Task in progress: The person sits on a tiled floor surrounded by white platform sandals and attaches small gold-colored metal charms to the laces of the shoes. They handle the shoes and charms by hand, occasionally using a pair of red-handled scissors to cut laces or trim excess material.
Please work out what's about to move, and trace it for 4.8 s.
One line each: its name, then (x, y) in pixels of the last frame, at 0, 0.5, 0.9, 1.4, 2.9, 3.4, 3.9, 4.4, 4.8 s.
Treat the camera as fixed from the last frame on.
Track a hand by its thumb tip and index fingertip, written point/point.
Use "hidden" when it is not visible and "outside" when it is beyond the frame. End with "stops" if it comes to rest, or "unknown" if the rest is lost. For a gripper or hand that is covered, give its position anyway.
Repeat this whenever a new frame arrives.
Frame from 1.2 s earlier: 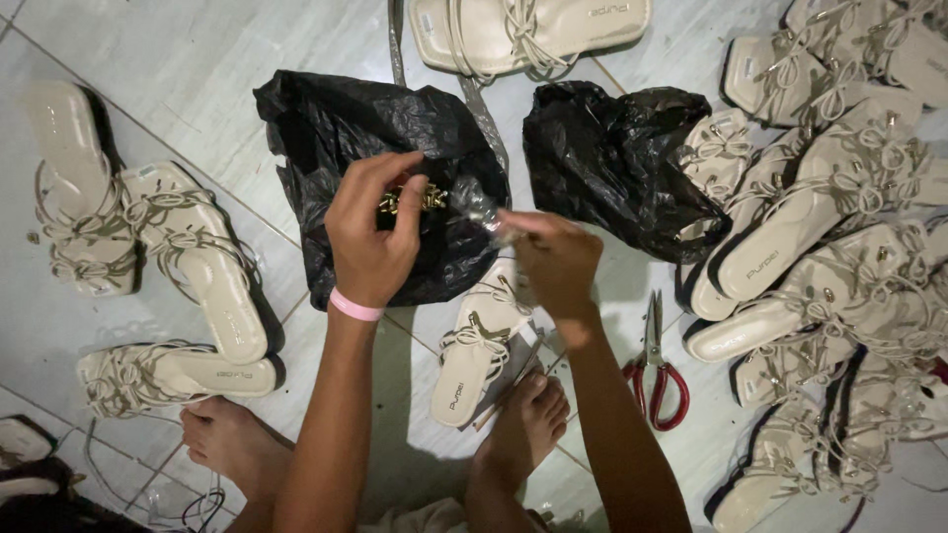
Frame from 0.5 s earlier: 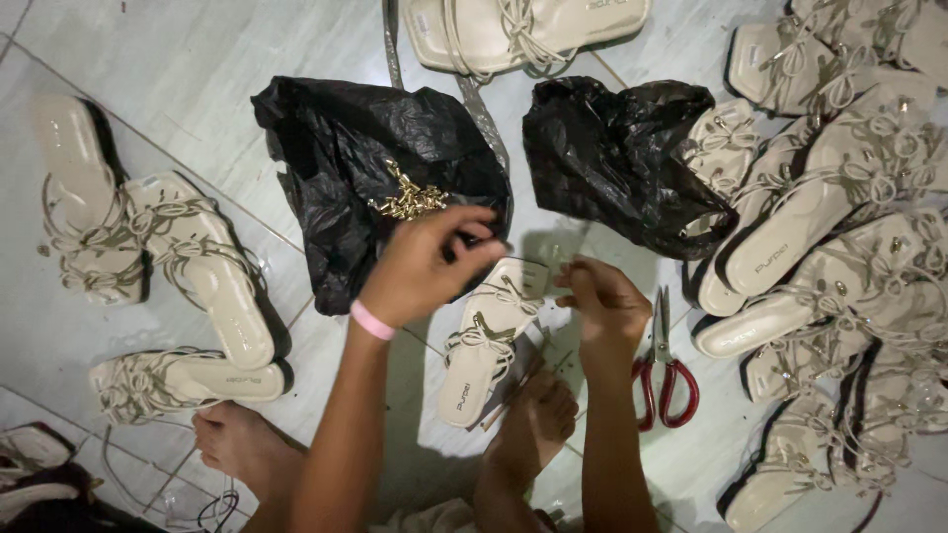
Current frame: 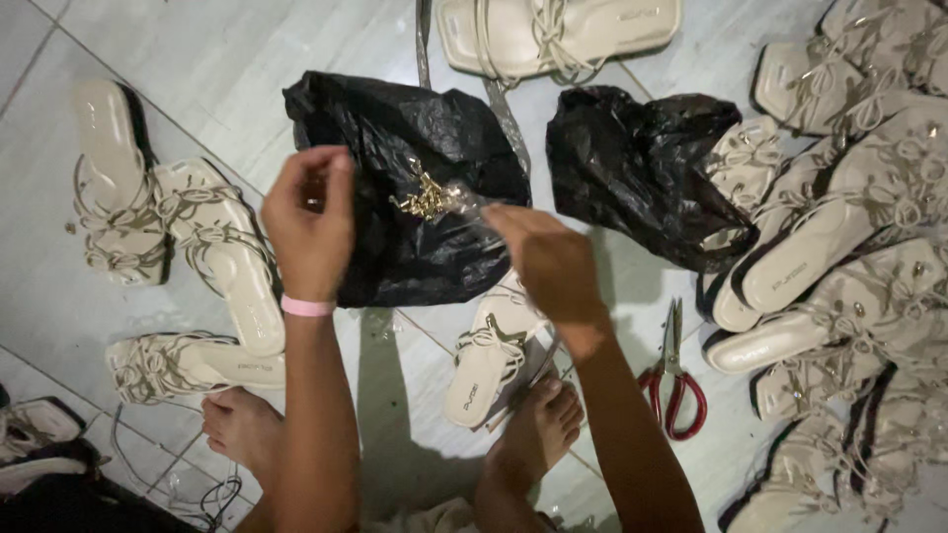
small clear plastic bag: (468, 204) (631, 333) (639, 329) (649, 324) stops
cream sandal lace: (511, 308) (538, 310) stops
left hand: (342, 165)/(343, 162) (536, 322)/(543, 297) (542, 321)/(552, 300) (517, 317)/(539, 301) (545, 329)/(547, 314) (543, 330)/(547, 315) (539, 327)/(548, 310) (545, 325)/(547, 318) (542, 325)/(546, 322)
right hand: (510, 224)/(493, 208) (620, 341)/(661, 312) (627, 306)/(636, 294) (548, 301)/(551, 289) (564, 318)/(573, 279) (560, 329)/(584, 287) (567, 325)/(587, 289) (573, 325)/(586, 290) (579, 317)/(585, 283)

